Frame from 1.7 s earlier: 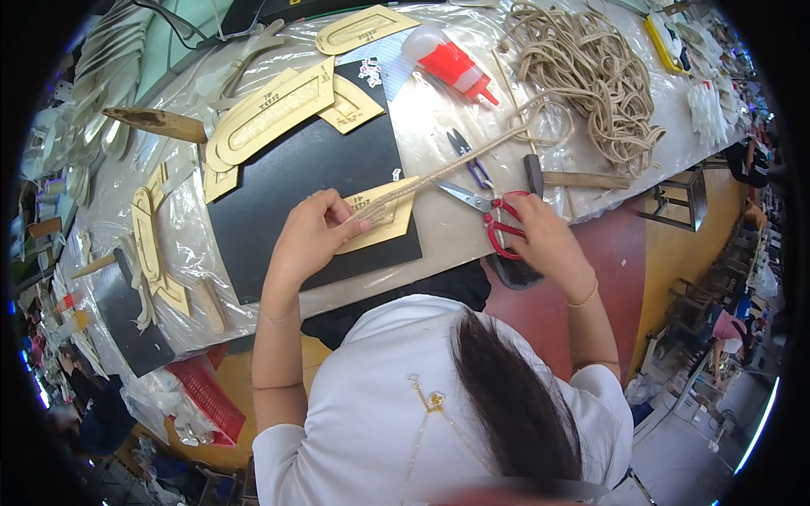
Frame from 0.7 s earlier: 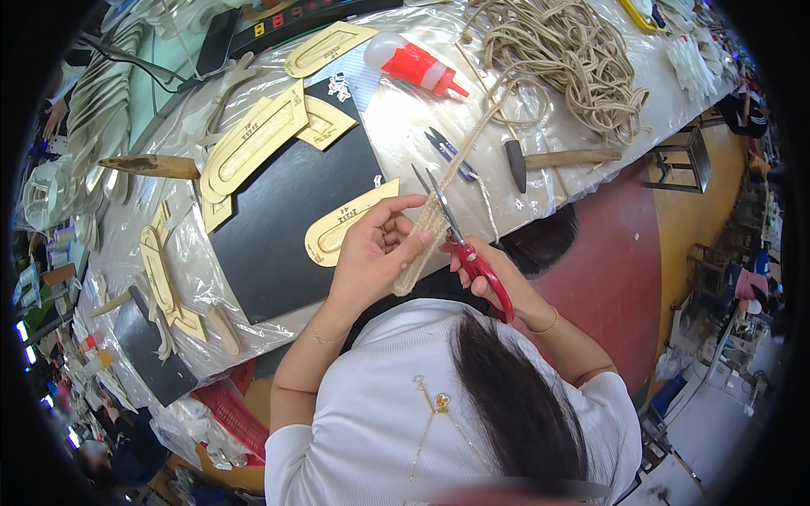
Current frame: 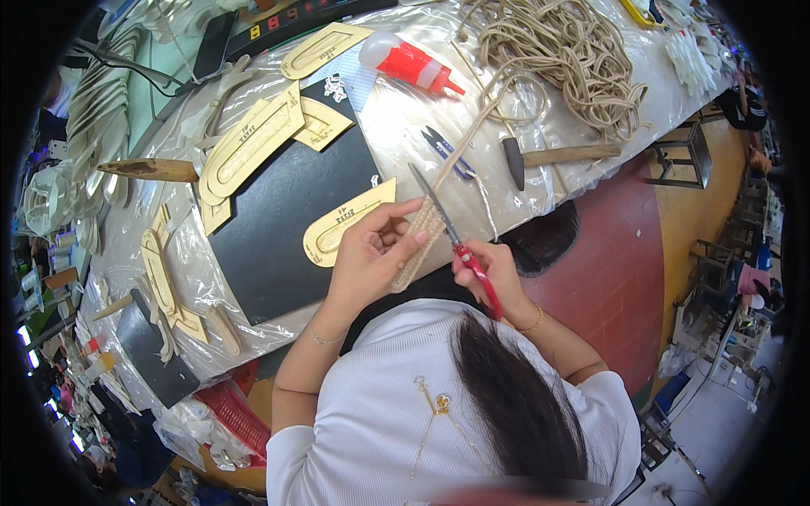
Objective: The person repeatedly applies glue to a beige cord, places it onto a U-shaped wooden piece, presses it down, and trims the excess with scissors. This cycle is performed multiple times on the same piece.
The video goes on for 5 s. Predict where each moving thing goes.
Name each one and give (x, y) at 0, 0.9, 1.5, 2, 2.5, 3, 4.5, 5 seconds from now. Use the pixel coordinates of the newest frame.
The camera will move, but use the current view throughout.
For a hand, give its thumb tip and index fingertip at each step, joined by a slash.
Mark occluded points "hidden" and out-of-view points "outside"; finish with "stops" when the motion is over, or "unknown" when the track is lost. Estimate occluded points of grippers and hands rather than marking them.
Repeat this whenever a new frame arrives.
red-handled scissors: (459, 248) (459, 177) (380, 242) stops
glue bottle with red nozzle: (406, 63) (406, 63) (389, 20) (403, 104) (411, 119) (413, 114) (433, 92) (429, 164)
folded beige cord piece: (419, 244) (339, 221) (312, 234) (330, 234) (328, 237) (335, 239) (225, 321) (223, 330)
long beige cord: (470, 137) (410, 200) stops
left hand: (425, 237)/(421, 202) (354, 226)/(335, 198) (336, 236)/(311, 209) (353, 247)/(330, 204) (354, 251)/(330, 204) (355, 259)/(338, 209) (232, 315)/(213, 318) (348, 270)/(310, 227)
right hand: (449, 280)/(457, 270) (476, 217)/(491, 189) (369, 52)/(397, 4) (514, 148)/(379, 46) (521, 152)/(389, 42) (528, 153)/(388, 31) (458, 89)/(434, 44) (431, 193)/(440, 118)

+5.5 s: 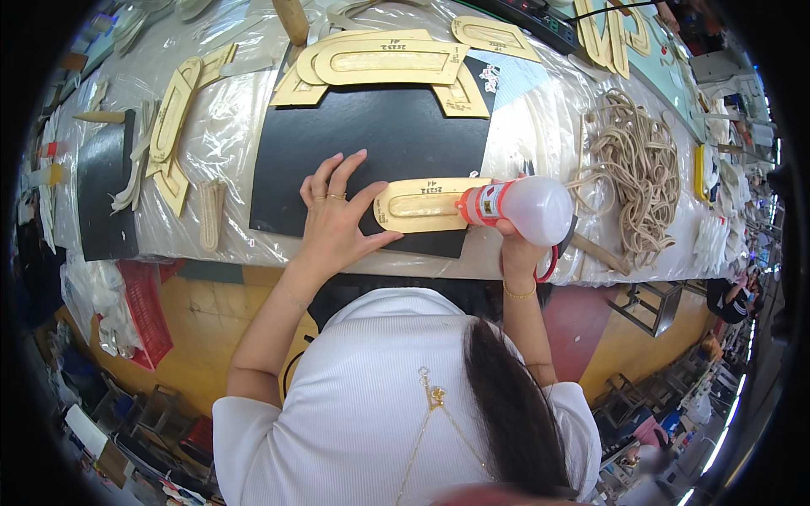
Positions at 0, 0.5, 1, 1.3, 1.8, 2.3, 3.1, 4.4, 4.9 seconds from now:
glue bottle with red nozzle: (516, 206) (447, 205) (598, 114) (535, 82) (544, 84) stops
U-shaped wooden template: (425, 205) (394, 207) (429, 204) (429, 204) (429, 204) (429, 204) (406, 204) (422, 203) (423, 203)
whitish backing strip: hidden hidden (250, 66) (250, 66) (251, 65) (449, 173) (408, 205) (427, 204) (422, 204)
left hand: (392, 236)/(383, 190) (397, 235)/(386, 191) (323, 157)/(305, 125) (219, 71)/(211, 61) (228, 70)/(218, 72) (378, 195)/(410, 181) (382, 234)/(381, 218) (384, 241)/(397, 208) (383, 241)/(395, 208)
right hand: (483, 225)/(524, 180) (404, 228)/(433, 173) (612, 97)/(607, 89) (521, 97)/(550, 64) (536, 98)/(559, 70) (504, 158)/(480, 134) (414, 204)/(426, 197) (455, 200)/(462, 175) (432, 198)/(466, 160)

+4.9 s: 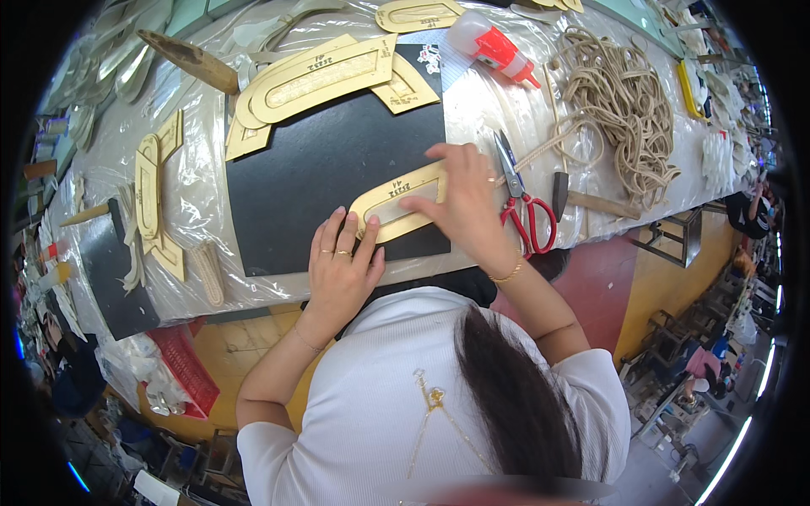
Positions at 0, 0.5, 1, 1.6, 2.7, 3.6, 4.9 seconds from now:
red-handled scissors: (519, 195) (519, 195) (516, 196) (413, 133) (396, 135) stops
long beige cord: (539, 151) (539, 151) (539, 151) (539, 151) (438, 247) (406, 259) (395, 215)
left hand: (374, 253)/(375, 219) (384, 268)/(381, 237) (379, 245)/(390, 217) (365, 242)/(371, 220) (406, 275)/(403, 249) (390, 278)/(387, 256) (383, 254)/(371, 220)
right hand: (409, 198)/(430, 151) (452, 153)/(474, 126) (516, 234)/(534, 209) (455, 139)/(438, 114) (469, 260)/(470, 230) (425, 275)/(416, 247) (411, 220)/(409, 208)

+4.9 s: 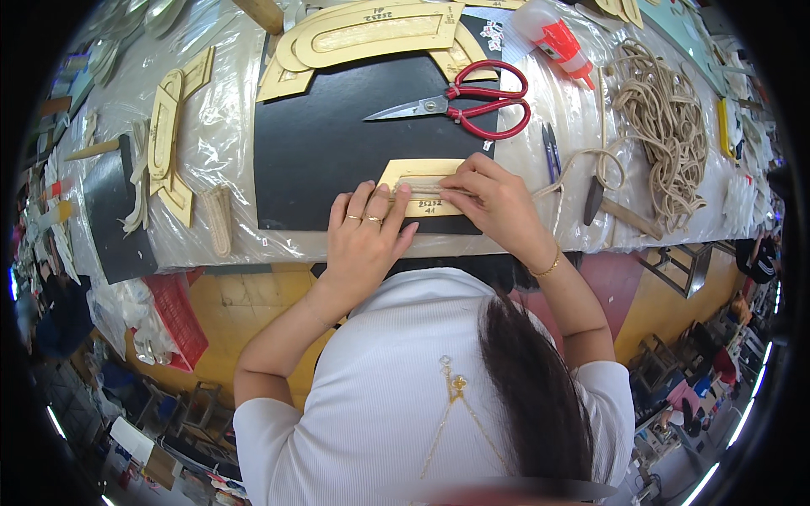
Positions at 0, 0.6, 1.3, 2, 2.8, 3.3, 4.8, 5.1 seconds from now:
red-handled scissors: (447, 104) (447, 104) (447, 104) (448, 105) (541, 261) (529, 204) (548, 196) (541, 216)
U-shaped wooden template: (425, 187) (415, 186) (427, 187) (450, 185) (433, 228) (453, 213) (407, 159) (394, 156)
long beige cord: (428, 187) (438, 185) (459, 189) (485, 186) (515, 174) (520, 149) (510, 129) (458, 106)
left hand: (409, 225)/(405, 187) (438, 234)/(440, 198) (446, 231)/(451, 188) (446, 185)/(448, 149) (465, 213)/(457, 190) (482, 192)/(476, 167) (410, 151)/(413, 120) (387, 201)/(387, 168)
right hand: (447, 195)/(446, 182) (443, 197)/(446, 191) (475, 194)/(478, 185) (493, 117)/(481, 87) (529, 295)/(515, 268) (486, 251)/(538, 195) (532, 206)/(543, 182) (470, 109)/(475, 98)

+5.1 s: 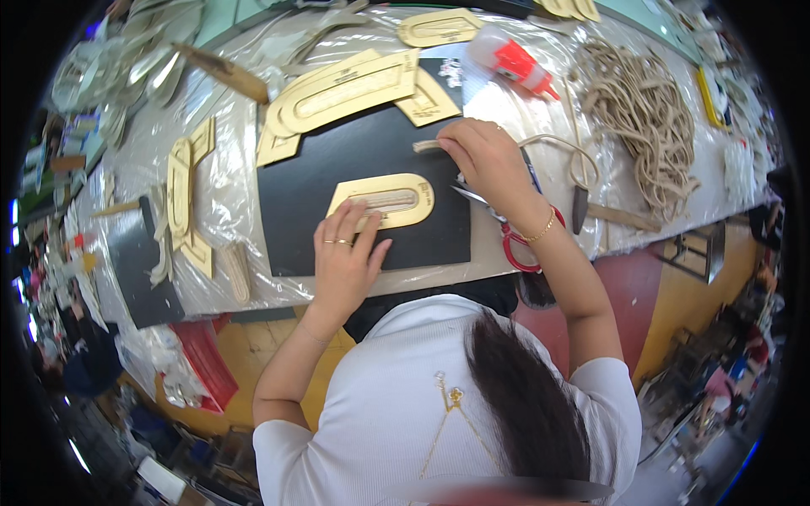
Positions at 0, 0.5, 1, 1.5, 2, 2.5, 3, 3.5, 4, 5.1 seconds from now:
U-shaped wooden template: (382, 201) (393, 204) (387, 207) (387, 206) (386, 206) (386, 205) (388, 203) (390, 203) (408, 224) (417, 227)
long beige cord: (433, 145) (418, 166) (381, 199) (381, 199) (381, 199) (389, 197) (409, 192) (418, 187) (429, 177) (421, 196)
left hand: (382, 242)/(377, 213) (376, 246)/(361, 215) (380, 246)/(364, 216) (378, 247)/(363, 216) (372, 240)/(364, 219) (397, 238)/(376, 199) (398, 232)/(395, 192) (410, 226)/(402, 189) (406, 227)/(416, 198) (416, 239)/(413, 209)
right hand: (441, 148)/(444, 136) (431, 176)/(428, 161) (397, 204)/(383, 192) (395, 203)/(386, 195) (399, 205)/(384, 196) (420, 200)/(390, 194) (446, 194)/(412, 187) (446, 192)/(419, 183) (446, 184)/(419, 182) (426, 198)/(432, 192)

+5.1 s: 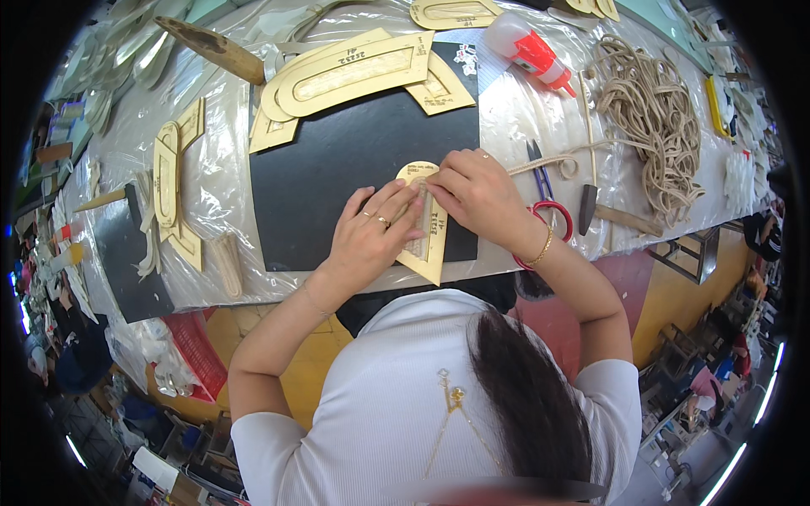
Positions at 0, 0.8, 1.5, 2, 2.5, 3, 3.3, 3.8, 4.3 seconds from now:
U-shaped wooden template: (421, 221) (432, 208) (407, 200) (411, 197) (411, 196) (378, 204) stops
long beige cord: (425, 187) (420, 188) (404, 189) (408, 189) (412, 191) (387, 196) (393, 196) (402, 195) (448, 187)
left hand: (419, 233)/(418, 202) (405, 220)/(409, 193) (397, 226)/(394, 194) (403, 220)/(395, 191) (397, 219)/(393, 178) (369, 231)/(364, 192) (370, 230)/(371, 191) (403, 234)/(386, 191) (418, 244)/(402, 198)
right hand: (432, 191)/(439, 185) (423, 175)/(430, 170) (399, 185)/(399, 177) (420, 192)/(411, 181) (438, 199)/(408, 181) (429, 197)/(399, 190) (440, 201)/(408, 193) (436, 211)/(415, 191) (611, 226)/(605, 194)

